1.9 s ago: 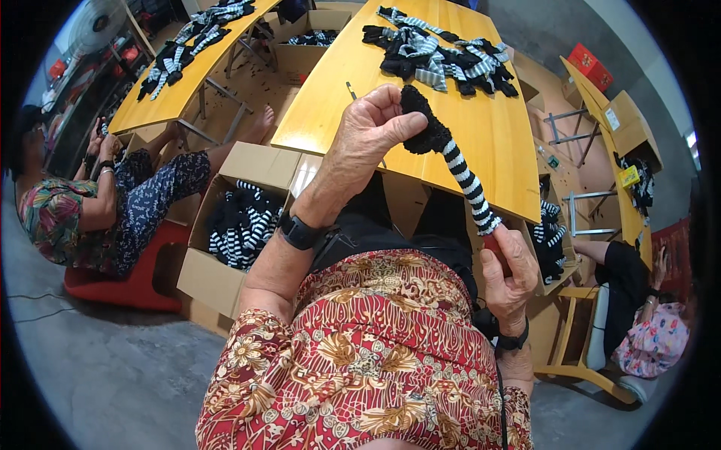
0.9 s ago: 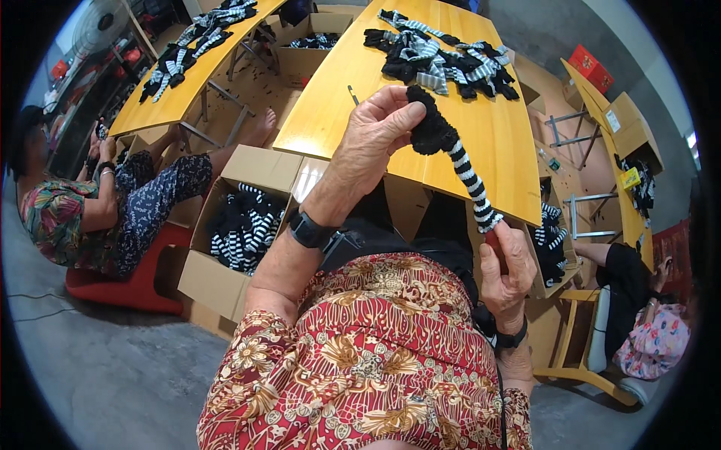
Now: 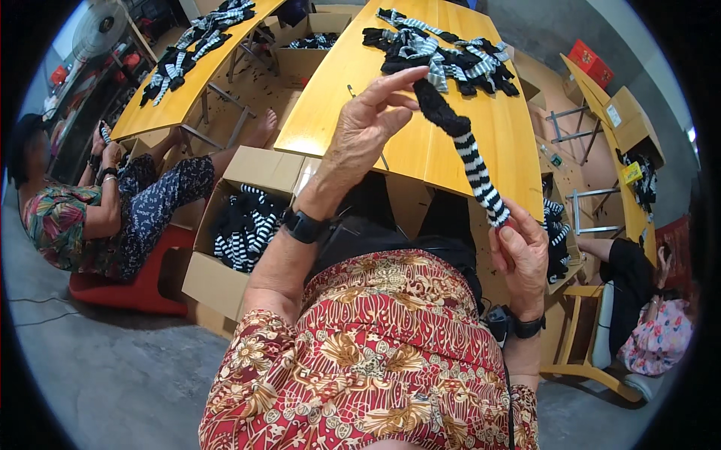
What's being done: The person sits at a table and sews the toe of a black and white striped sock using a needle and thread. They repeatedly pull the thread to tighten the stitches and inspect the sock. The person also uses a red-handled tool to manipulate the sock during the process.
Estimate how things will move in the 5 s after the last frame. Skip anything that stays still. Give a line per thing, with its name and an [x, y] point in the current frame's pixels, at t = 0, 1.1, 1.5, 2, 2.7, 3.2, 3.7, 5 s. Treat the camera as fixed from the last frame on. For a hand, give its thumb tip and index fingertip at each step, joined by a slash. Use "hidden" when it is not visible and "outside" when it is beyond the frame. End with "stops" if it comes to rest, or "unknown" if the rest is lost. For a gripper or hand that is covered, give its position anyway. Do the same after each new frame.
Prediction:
black and white striped sock: [464, 144] [458, 159] [446, 165] [448, 163] [445, 164] [464, 158] [455, 166] [456, 173]
red-handled metal tool: [504, 226] [487, 243] [487, 243] [489, 241] [483, 240] [486, 238] [502, 239] [492, 245]
left hand: [416, 113]/[422, 74] [423, 142]/[430, 128] [423, 146]/[424, 132] [422, 134]/[425, 131] [422, 132]/[424, 131] [444, 142]/[446, 133] [430, 148]/[432, 143] [443, 165]/[442, 158]
right hand: [504, 228]/[498, 198] [493, 250]/[487, 217] [493, 249]/[484, 219] [500, 247]/[487, 219] [498, 244]/[478, 227] [498, 249]/[488, 216] [516, 240]/[498, 222] [504, 246]/[487, 225]

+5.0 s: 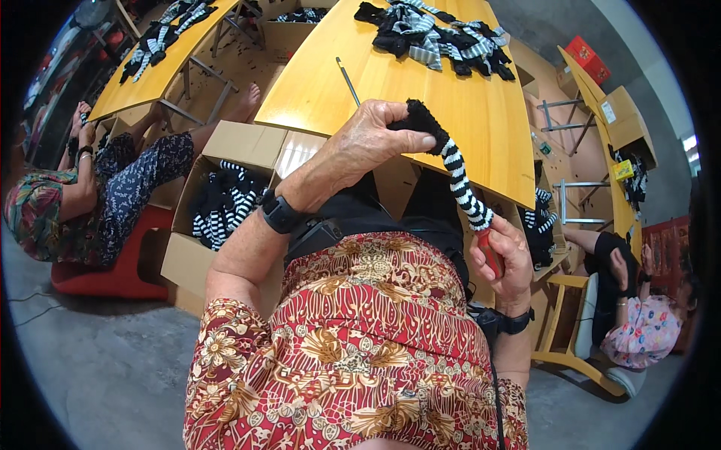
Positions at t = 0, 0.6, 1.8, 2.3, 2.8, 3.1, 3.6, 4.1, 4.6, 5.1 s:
black and white striped sock: [449, 153] [453, 153] [449, 152] [445, 152] [460, 157] [456, 156] [468, 160] [455, 158] [458, 154] [445, 171]
red-handled metal tool: [483, 231] [483, 229] [471, 221] [479, 225] [487, 229] [488, 238] [485, 236] [482, 234] [480, 235] [470, 235]
left hand: [437, 143]/[435, 137] [407, 111]/[419, 108] [437, 122]/[440, 116] [424, 121]/[426, 124] [417, 119]/[449, 108] [427, 120]/[429, 114] [448, 137]/[448, 136] [437, 147]/[434, 151] [443, 125]/[445, 125] [445, 149]/[445, 150]
right hand: [496, 233]/[478, 209] [481, 241]/[490, 211] [472, 232]/[482, 206] [471, 223]/[480, 191] [491, 239]/[487, 209] [493, 253]/[492, 225] unknown

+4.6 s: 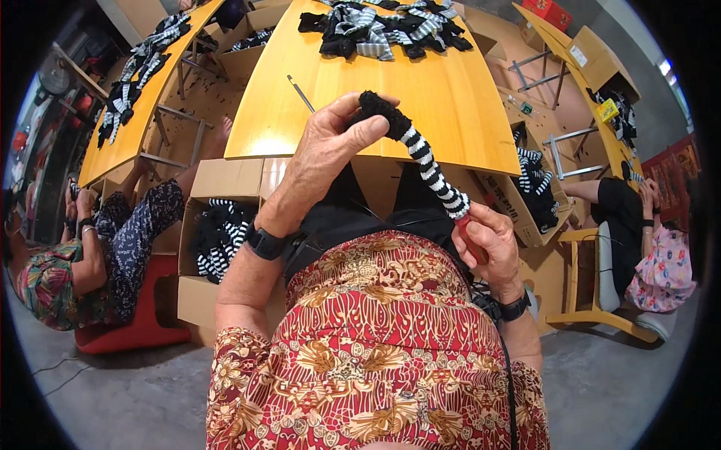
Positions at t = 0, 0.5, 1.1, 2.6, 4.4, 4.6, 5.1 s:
black and white striped sock: [416, 144] [409, 164] [411, 149] [374, 148] [387, 171] [375, 170] [370, 178]
red-handled metal tool: [462, 218] [452, 220] [458, 218] [453, 215] [443, 105] [443, 114] [444, 123]
left hand: [389, 120]/[393, 119] [400, 142]/[403, 143] [369, 114]/[382, 106] [330, 111]/[350, 105] [382, 147]/[391, 139] [375, 145]/[385, 139] [366, 137]/[375, 136]
right hand: [473, 227]/[463, 200] [465, 222]/[451, 200] [469, 224]/[459, 199] [468, 237]/[462, 208] [417, 126]/[416, 114] [419, 131]/[416, 121] [419, 144]/[419, 137]

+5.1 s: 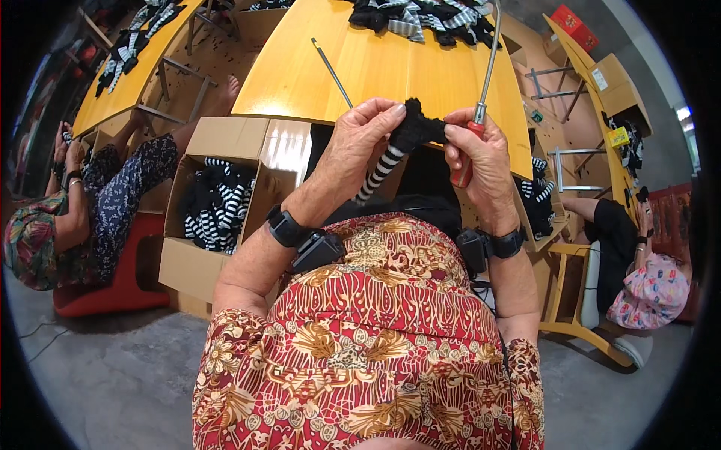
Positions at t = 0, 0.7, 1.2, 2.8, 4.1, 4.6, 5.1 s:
black and white striped sock: [394, 153] [415, 141] [396, 138] hidden hidden hidden hidden
red-handled metal tool: [480, 112] [461, 96] [467, 94] hidden [467, 116] [473, 98] [487, 111]
inside-out gray striped sock with black foot: hidden hidden hidden hidden [382, 104] [406, 100] [383, 71]
inside-out gray striped sock with black foot: hidden hidden hidden hidden [394, 91] [417, 85] [442, 68]
inside-out gray striped sock with black foot: hidden hidden hidden hidden [409, 69] [463, 67] [463, 67]
left hand: [399, 110]/[407, 111] [419, 125]/[424, 116] [349, 164]/[361, 158] [254, 180]/[257, 172] [343, 145]/[342, 111] [391, 124]/[394, 92] [363, 59]/[356, 55]
right hand: [452, 128]/[452, 121] [433, 112]/[435, 110] [447, 102]/[444, 101] [449, 29]/[445, 24] [484, 128]/[474, 113] [491, 112]/[484, 100] [495, 124]/[490, 110]

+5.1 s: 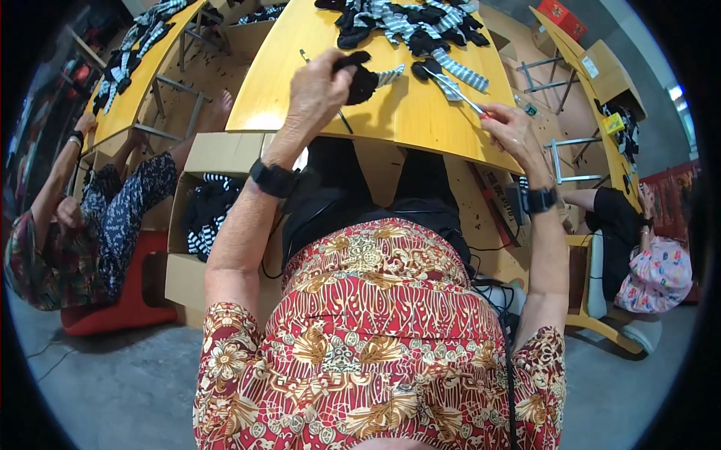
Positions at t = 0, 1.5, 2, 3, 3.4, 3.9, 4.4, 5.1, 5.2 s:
red-handled metal tool: [477, 109] [441, 78] stops
inside-out gray striped sock with black foot: [370, 79] [412, 116] [392, 115] [399, 108] [399, 107] [400, 108] [397, 110] [394, 112] [391, 111]
left hand: [349, 68]/[342, 64] [404, 137]/[405, 126] [393, 143]/[392, 131] [383, 138]/[377, 138] [386, 131]/[391, 135] [397, 134]/[397, 137] [402, 135]/[401, 138] [409, 138]/[408, 140] [409, 139]/[407, 140]
right hand: [486, 121]/[479, 108] [424, 134]/[419, 113] [412, 143]/[405, 128] [397, 137]/[394, 138] [400, 135]/[398, 136] [404, 139]/[411, 138] [409, 140]/[412, 132] [419, 135]/[416, 136] [418, 136]/[415, 135]

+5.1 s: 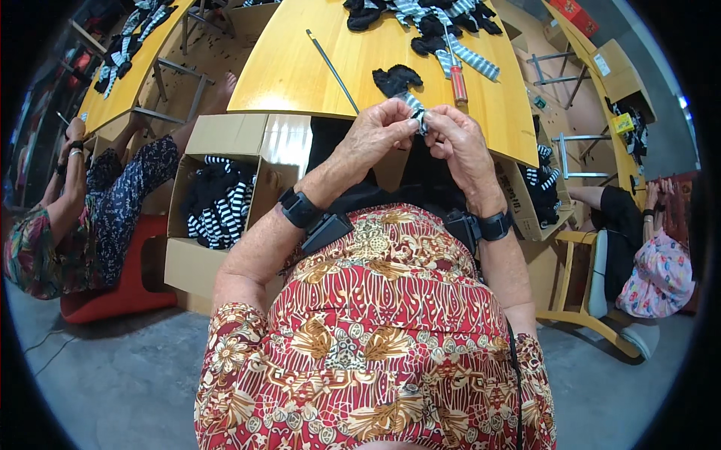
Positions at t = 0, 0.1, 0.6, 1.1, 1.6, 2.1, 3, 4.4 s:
inside-out gray striped sock with black foot: [403, 94] [400, 93] [391, 92] [415, 96] [425, 84] [413, 104] stops
left hand: [419, 122]/[417, 125] [419, 123]/[417, 124] [409, 112]/[408, 115] [402, 97]/[404, 97] [420, 104]/[416, 92] [409, 111]/[420, 108] [404, 104]/[401, 105] [399, 101]/[398, 104]
right hand: [429, 120]/[426, 120] [428, 120]/[425, 120] [425, 118]/[423, 117] [429, 105]/[427, 103] [432, 101]/[429, 97] [427, 106]/[426, 107] [418, 115]/[418, 108] [420, 110]/[418, 109]

